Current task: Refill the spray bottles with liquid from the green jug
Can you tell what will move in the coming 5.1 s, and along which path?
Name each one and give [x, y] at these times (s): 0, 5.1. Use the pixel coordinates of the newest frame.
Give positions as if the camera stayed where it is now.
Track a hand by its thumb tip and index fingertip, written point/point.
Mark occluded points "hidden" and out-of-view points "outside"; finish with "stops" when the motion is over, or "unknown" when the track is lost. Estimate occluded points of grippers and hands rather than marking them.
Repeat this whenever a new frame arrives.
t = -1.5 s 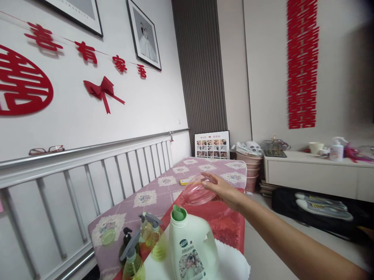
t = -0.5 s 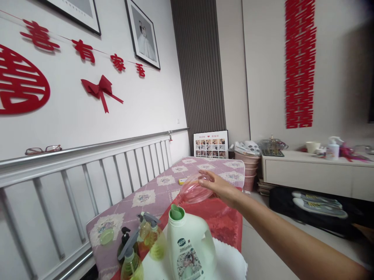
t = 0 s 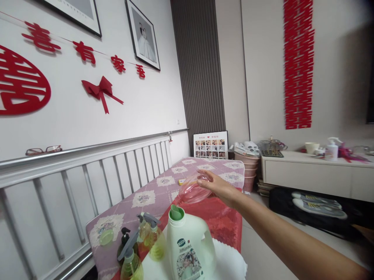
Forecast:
clear pink spray bottle: [194, 190] outside
right hand: [195, 178]/[197, 170] outside/[226, 268]

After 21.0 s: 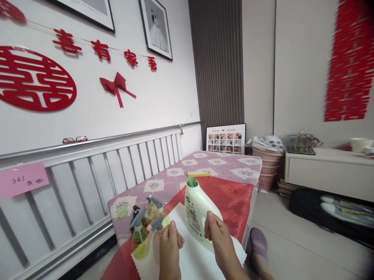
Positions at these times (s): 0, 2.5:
clear pink spray bottle: [157, 245] [172, 255]
gray spray head with pink trigger and tube: [157, 223] [171, 228]
left hand: [173, 219]/[176, 237] [172, 258]/[166, 242]
right hand: [207, 210]/[209, 231] [169, 236]/[175, 237]

